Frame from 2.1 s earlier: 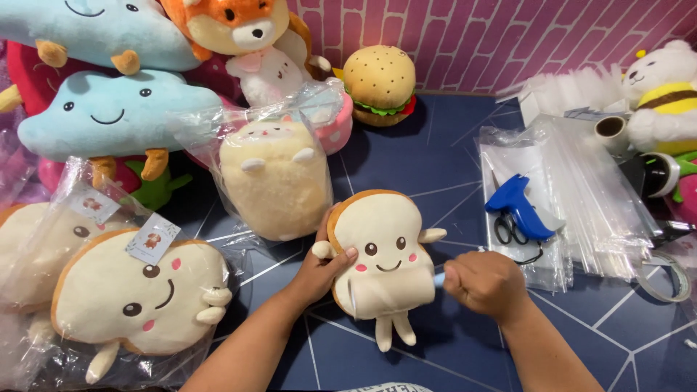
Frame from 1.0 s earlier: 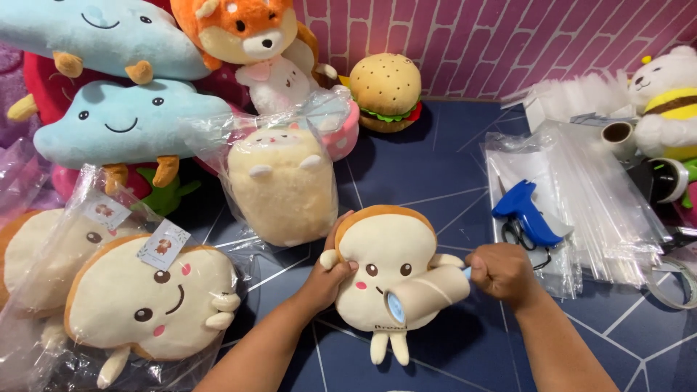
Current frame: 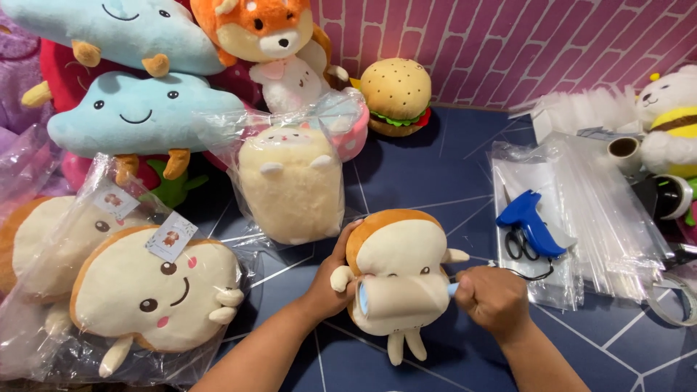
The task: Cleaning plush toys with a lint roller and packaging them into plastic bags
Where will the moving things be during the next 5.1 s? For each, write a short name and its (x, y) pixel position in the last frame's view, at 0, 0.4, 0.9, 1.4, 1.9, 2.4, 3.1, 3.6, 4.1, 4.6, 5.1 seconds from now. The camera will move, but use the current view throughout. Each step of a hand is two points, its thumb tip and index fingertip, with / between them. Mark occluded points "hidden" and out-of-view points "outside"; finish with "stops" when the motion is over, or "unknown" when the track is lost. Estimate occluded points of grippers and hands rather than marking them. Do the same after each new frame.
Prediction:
toast-shaped plush toy: (396, 272) (390, 263) (385, 260) (396, 271) (383, 252) (416, 287) (396, 270) stops
lint roller with blue handle: (406, 296) (422, 271) (415, 311) (431, 237) (479, 212) (472, 200) (443, 243) (428, 257) (429, 310) (486, 244) (417, 275)
left hand: (373, 279)/(361, 221) (365, 268)/(352, 214) (357, 255)/(343, 204) (370, 277)/(359, 221) (348, 260)/(330, 208) (375, 312)/(395, 302) (368, 267)/(372, 232) (364, 241)/(363, 220) (362, 240)/(364, 225) (362, 239)/(364, 225) (365, 245)/(365, 220)
right hand: (469, 274)/(465, 281) (477, 263)/(469, 270) (463, 265)/(464, 279) (482, 260)/(473, 266) (498, 251)/(467, 263) (465, 265)/(455, 252) (479, 273)/(476, 269) (467, 273)/(477, 274) (464, 277)/(468, 283) (447, 282)/(454, 280) (423, 296)/(424, 286)

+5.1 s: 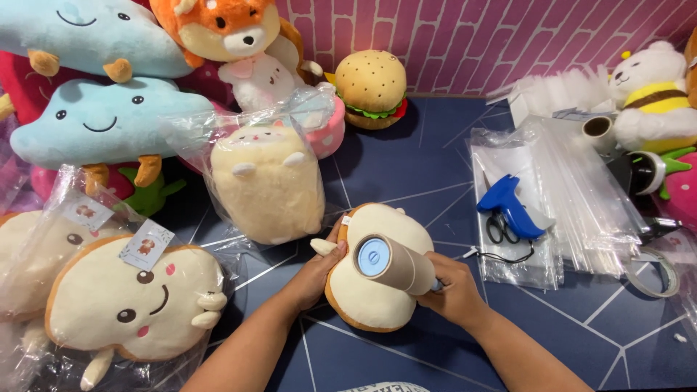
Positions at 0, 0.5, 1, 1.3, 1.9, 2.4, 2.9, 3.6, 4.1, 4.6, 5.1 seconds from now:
toast-shaped plush toy: (378, 267) (369, 251) (378, 259) (376, 258) (376, 264) (382, 267) (374, 252) (365, 241) (369, 245) (378, 250) (382, 253)
lint roller with blue handle: (399, 267) (423, 223) (393, 260) (403, 288) (407, 245) (399, 309) (412, 230) (421, 266) (428, 227) (396, 283) (414, 247)
left hand: (344, 240)/(346, 215) (325, 232)/(331, 216) (336, 234)/(347, 216) (336, 235)/(342, 212) (345, 243)/(344, 210) (349, 247)/(351, 212) (335, 236)/(340, 212) (314, 232)/(323, 208) (332, 251)/(322, 211) (337, 257)/(328, 216) (344, 267)/(337, 225)
right hand: (405, 287)/(406, 277) (445, 251)/(454, 246) (419, 277)/(425, 261) (445, 270)/(451, 271) (448, 262)/(455, 263) (445, 266)/(453, 274) (444, 253)/(459, 260) (434, 252)/(447, 255) (444, 248)/(453, 247) (434, 256)/(446, 269) (445, 248)/(457, 267)

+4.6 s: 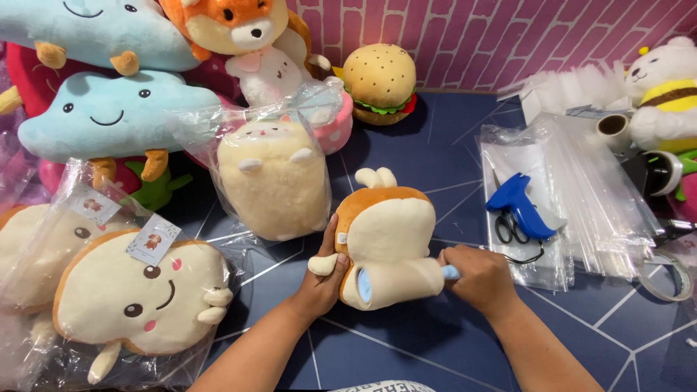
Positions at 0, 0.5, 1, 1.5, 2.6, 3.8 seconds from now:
toast-shaped plush toy: (384, 247) (388, 250) (388, 251) (367, 233) (371, 238) (385, 253)
lint roller with blue handle: (402, 281) (421, 245) (398, 274) (408, 268) (428, 242) (428, 247)
left hand: (342, 254)/(334, 213) (349, 264)/(343, 222) (354, 269)/(342, 226) (315, 228)/(319, 204) (325, 235)/(320, 199) (345, 253)/(342, 213)
right hand: (441, 254)/(453, 268) (452, 247)/(464, 266) (443, 258)/(452, 274) (447, 253)/(458, 259) (447, 244)/(459, 243) (444, 246)/(461, 256)

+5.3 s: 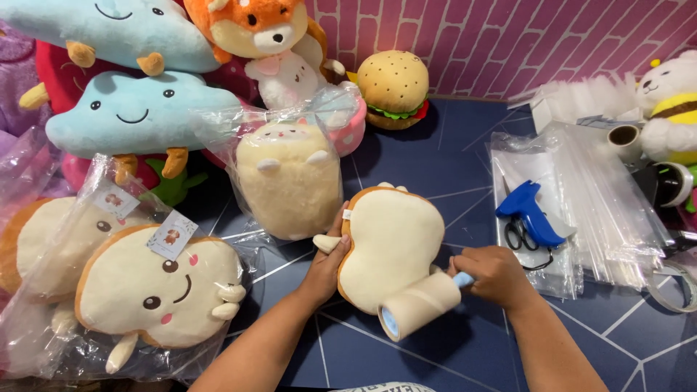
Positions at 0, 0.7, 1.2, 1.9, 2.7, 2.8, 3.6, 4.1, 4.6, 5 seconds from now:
toast-shaped plush toy: (390, 250) (392, 264) (393, 274) (393, 275) (388, 269) (389, 270) (394, 274) (389, 260) (387, 246) (384, 243)
lint roller with blue handle: (423, 305) (433, 300) (406, 273) (411, 256) (428, 241) (427, 274) (411, 265) (438, 237) (440, 290) (432, 304)
left hand: (345, 234)/(348, 204) (354, 238)/(357, 212) (365, 242)/(369, 215) (365, 243)/(369, 215) (361, 240)/(366, 213) (362, 239)/(367, 212) (367, 246)/(371, 215) (354, 233)/(360, 207) (334, 225)/(340, 203) (331, 225)/(334, 200)
right hand: (445, 266)/(462, 269) (458, 259)/(471, 267) (467, 261)/(468, 280) (469, 262)/(466, 273) (470, 269)/(470, 265) (470, 271)/(474, 272) (475, 263)/(474, 271) (459, 253)/(473, 257) (456, 252)/(471, 268) (447, 258)/(465, 270)

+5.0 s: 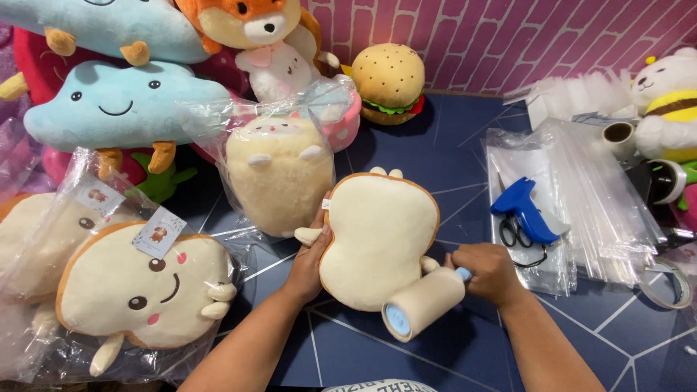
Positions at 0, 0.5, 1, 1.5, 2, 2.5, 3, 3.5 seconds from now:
toast-shaped plush toy: (378, 242) (379, 241) (382, 244) (390, 251) (395, 255) (394, 259) (387, 251) (377, 243)
lint roller with blue handle: (426, 303) (422, 298) (410, 262) (409, 257) (408, 256) (445, 213) (431, 264) (442, 239)
left hand: (324, 224)/(327, 198) (328, 227)/(328, 195) (340, 236)/(337, 199) (352, 248)/(348, 209) (357, 256)/(353, 217) (354, 250)/(354, 214) (336, 235)/(338, 205) (324, 230)/(326, 201)
right hand: (442, 257)/(460, 269) (449, 251)/(461, 265) (449, 253)/(460, 266) (453, 260)/(456, 273) (455, 254)/(462, 264) (459, 245)/(468, 241) (445, 251)/(460, 260) (447, 251)/(464, 258)

